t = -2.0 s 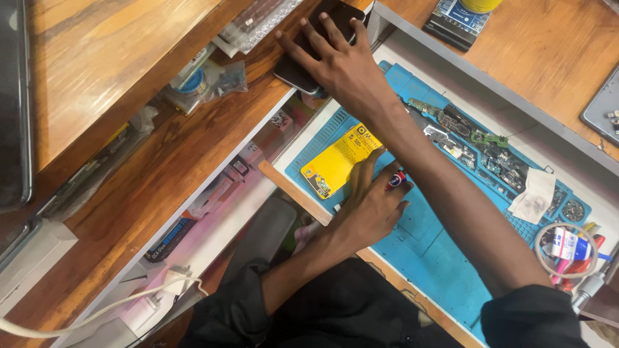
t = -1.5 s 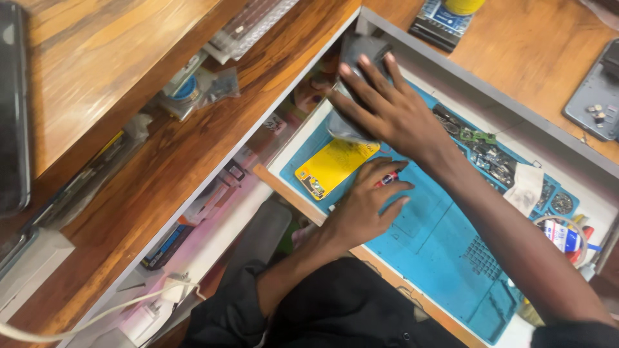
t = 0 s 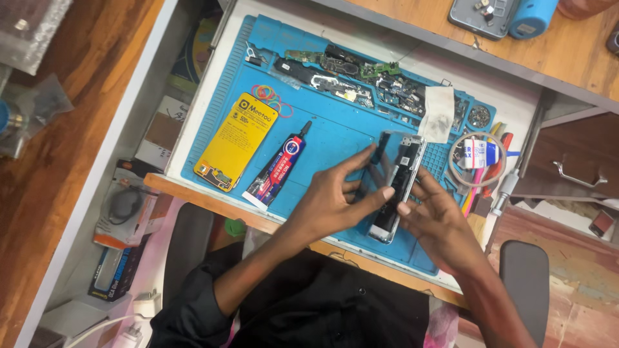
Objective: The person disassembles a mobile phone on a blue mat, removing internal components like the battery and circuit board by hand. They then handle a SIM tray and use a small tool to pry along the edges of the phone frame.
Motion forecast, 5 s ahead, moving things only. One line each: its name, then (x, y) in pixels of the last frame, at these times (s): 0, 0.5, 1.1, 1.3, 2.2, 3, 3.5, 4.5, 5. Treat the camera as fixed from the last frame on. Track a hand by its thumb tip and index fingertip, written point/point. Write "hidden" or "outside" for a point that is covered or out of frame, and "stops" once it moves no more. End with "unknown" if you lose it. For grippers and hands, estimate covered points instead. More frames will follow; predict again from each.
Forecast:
phone body with black screen, battery and circuit board: (399, 189) (389, 187) (403, 184) (410, 185) (406, 187) (402, 197) (419, 191) (401, 208) (401, 208)
clear phone back cover with black sheet: (377, 169) (344, 170) (349, 161) (345, 162) (351, 155) stops
silver phone mid-frame: (404, 189) (391, 178) (405, 176) (412, 177) (407, 178) (376, 192) (330, 152) (326, 147) (335, 154)
left hand: (389, 193)/(372, 142) (355, 163)/(368, 149) (345, 168)/(340, 122) (343, 167)/(336, 120) (364, 195)/(364, 181) (382, 214)/(374, 145) (324, 144)/(334, 125) (333, 143)/(328, 120) (312, 137)/(333, 121)
right hand: (401, 208)/(405, 161) (410, 192)/(403, 164) (424, 186)/(422, 158) (430, 186)/(430, 155) (425, 190)/(428, 156) (421, 194)/(440, 147) (438, 184)/(460, 145) (497, 311)/(485, 292) (469, 291)/(459, 273)

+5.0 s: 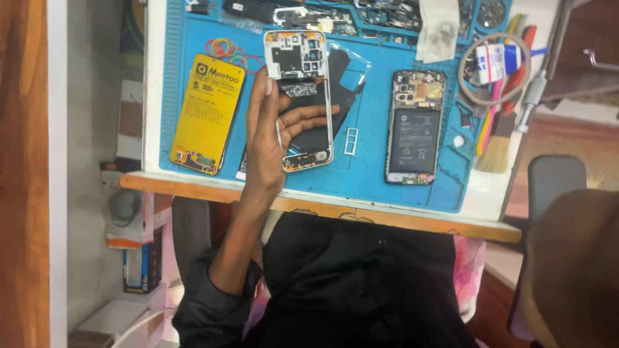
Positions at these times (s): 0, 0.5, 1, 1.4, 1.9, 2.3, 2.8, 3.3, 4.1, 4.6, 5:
clear phone back cover with black sheet: (334, 97) (334, 97) (334, 97) (334, 97) (317, 114) (311, 125) (302, 129) (254, 116) (304, 140) (263, 121) (274, 127)
silver phone mid-frame: (301, 101) (282, 99) (261, 86) (274, 91) (301, 101) (306, 102) (294, 104) (236, 97) (299, 132) (251, 107) (264, 115)
small silver SIM tray: (351, 141) (351, 141) (351, 141) (351, 141) (351, 141) (351, 141) (342, 141) (334, 141) (305, 155) (266, 127) (278, 134)
left hand: (265, 86)/(290, 59) (250, 84)/(267, 58) (236, 76)/(243, 45) (241, 76)/(269, 56) (272, 86)/(297, 65) (286, 87)/(297, 57) (258, 87)/(265, 34) (176, 66)/(184, 16) (249, 83)/(285, 45) (184, 71)/(206, 21) (203, 70)/(232, 24)
right hand: (473, 231)/(460, 212) (438, 219)/(432, 198) (340, 103)/(365, 52) (341, 104)/(359, 53) (353, 70)/(351, 46) (338, 97)/(339, 61) (331, 95)/(327, 64) (336, 160)/(338, 125) (325, 135)/(322, 116) (343, 138)/(333, 128) (354, 138)/(344, 125)

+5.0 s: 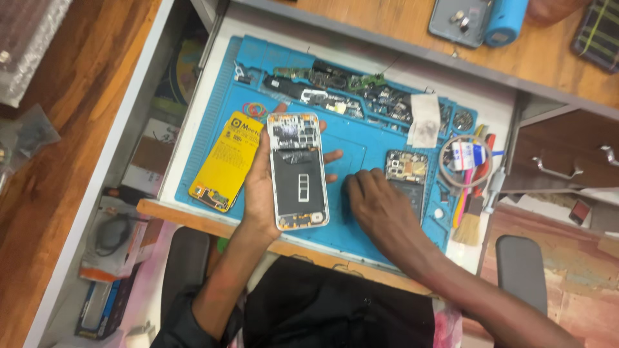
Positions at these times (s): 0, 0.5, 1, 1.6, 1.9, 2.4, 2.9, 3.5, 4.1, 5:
clear phone back cover with black sheet: (295, 182) (296, 185) (315, 194) (287, 176) (288, 177) (290, 178) (291, 180) (315, 191) (290, 173) (295, 174)
silver phone mid-frame: (297, 171) (299, 176) (321, 187) (287, 166) (289, 167) (291, 167) (294, 168) (317, 180) (288, 162) (293, 162)
small silver SIM tray: (304, 188) (304, 191) (326, 204) (295, 183) (296, 183) (297, 184) (299, 186) (323, 197) (298, 179) (303, 179)
left hand: (258, 131)/(284, 102) (262, 137)/(287, 110) (289, 146)/(318, 123) (248, 130)/(276, 102) (251, 130)/(275, 103) (252, 129)/(278, 103) (254, 131)/(281, 104) (279, 144)/(321, 126) (245, 132)/(293, 109) (252, 133)/(300, 114)
right hand: (364, 199)/(357, 188) (348, 204)/(356, 188) (337, 211)/(329, 195) (365, 191)/(361, 185) (362, 204)/(360, 198) (353, 209)/(353, 197) (362, 215)/(356, 204) (336, 206)/(338, 195) (356, 224)/(356, 217) (351, 188)/(355, 181)

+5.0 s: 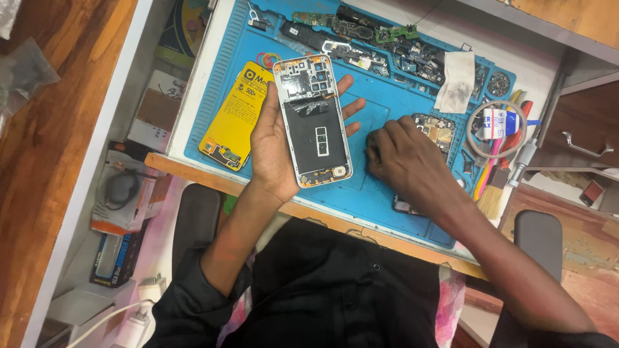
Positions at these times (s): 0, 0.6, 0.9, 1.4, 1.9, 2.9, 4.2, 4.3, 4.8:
phone body with black screen, battery and circuit board: (430, 145) (430, 145) (430, 145) (430, 145) (430, 145) (453, 165) (398, 161) (390, 165) (368, 168)
clear phone back cover with black sheet: (313, 135) (336, 155) (316, 143) (313, 141) (329, 152) (329, 149) (350, 170) (346, 173) hidden
silver phone mid-frame: (312, 121) (340, 142) (318, 130) (313, 130) (333, 142) (329, 137) (352, 164) (348, 164) (364, 165)
small silver SIM tray: (322, 141) (344, 161) (326, 149) (322, 147) (339, 159) (337, 156) (362, 182) (358, 182) hidden
left hand: (269, 85)/(324, 65) (296, 100)/(355, 89) (277, 89)/(334, 75) (271, 91)/(324, 74) (289, 97)/(351, 89) (287, 95)/(351, 86) (329, 124)/(374, 129) (329, 122)/(374, 124) (332, 125)/(381, 128)
right hand: (372, 154)/(377, 147) (358, 164)/(364, 150) (380, 150)/(382, 139) (363, 158)/(368, 146) (360, 160)/(363, 145) (461, 159)/(475, 137) (402, 174)/(415, 123) (395, 177)/(415, 125) (378, 182)/(401, 130)

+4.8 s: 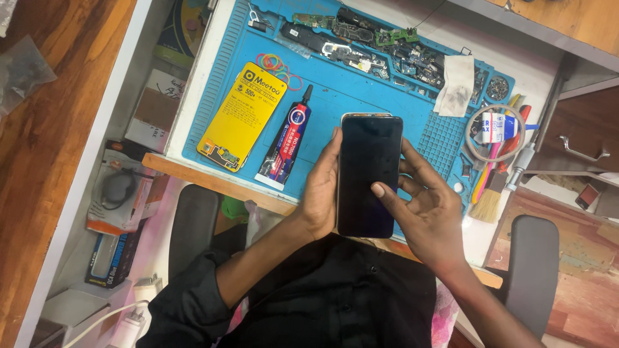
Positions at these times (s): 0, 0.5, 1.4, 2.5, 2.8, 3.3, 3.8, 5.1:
phone body with black screen, battery and circuit board: (368, 177) (365, 173) (335, 159) (277, 132) outside outside outside outside
silver phone mid-frame: (364, 172) (365, 172) (332, 160) (295, 131) outside hidden hidden hidden
left hand: (332, 132)/(382, 135) (365, 145)/(395, 141) (321, 127)/(356, 131) (235, 114)/(316, 78) (272, 107)/(318, 89) (292, 105)/(327, 101) (296, 113)/(325, 110) (322, 120)/(348, 121)
right hand: (378, 190)/(401, 138) (373, 186)/(400, 144) (362, 212)/(344, 182) (331, 152)/(301, 137) (284, 33)/outside outside outside outside

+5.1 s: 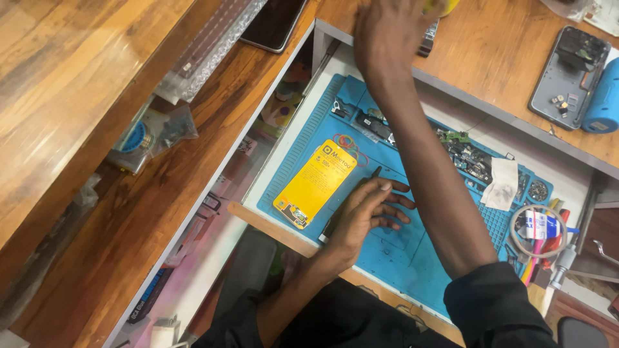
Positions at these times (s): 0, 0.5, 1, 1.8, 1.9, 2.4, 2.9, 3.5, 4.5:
dark purple smartphone: hidden hidden hidden (373, 72) (380, 142) (436, 224) (416, 232) (430, 235) (413, 223)
left hand: (385, 184)/(403, 188) (391, 187)/(408, 194) (392, 187)/(409, 194) (361, 171)/(401, 171) (331, 172)/(366, 147) (390, 214)/(450, 223) (387, 193)/(450, 203) (426, 230)/(428, 190) (405, 229)/(391, 213)
right hand: (364, 7)/outside (353, 2)/(357, 7) (309, 16)/outside (403, 123)/(408, 111) (405, 206)/(404, 192) (378, 298)/(349, 249) (484, 190)/(486, 215) (431, 269)/(448, 222) (534, 228)/(536, 213)

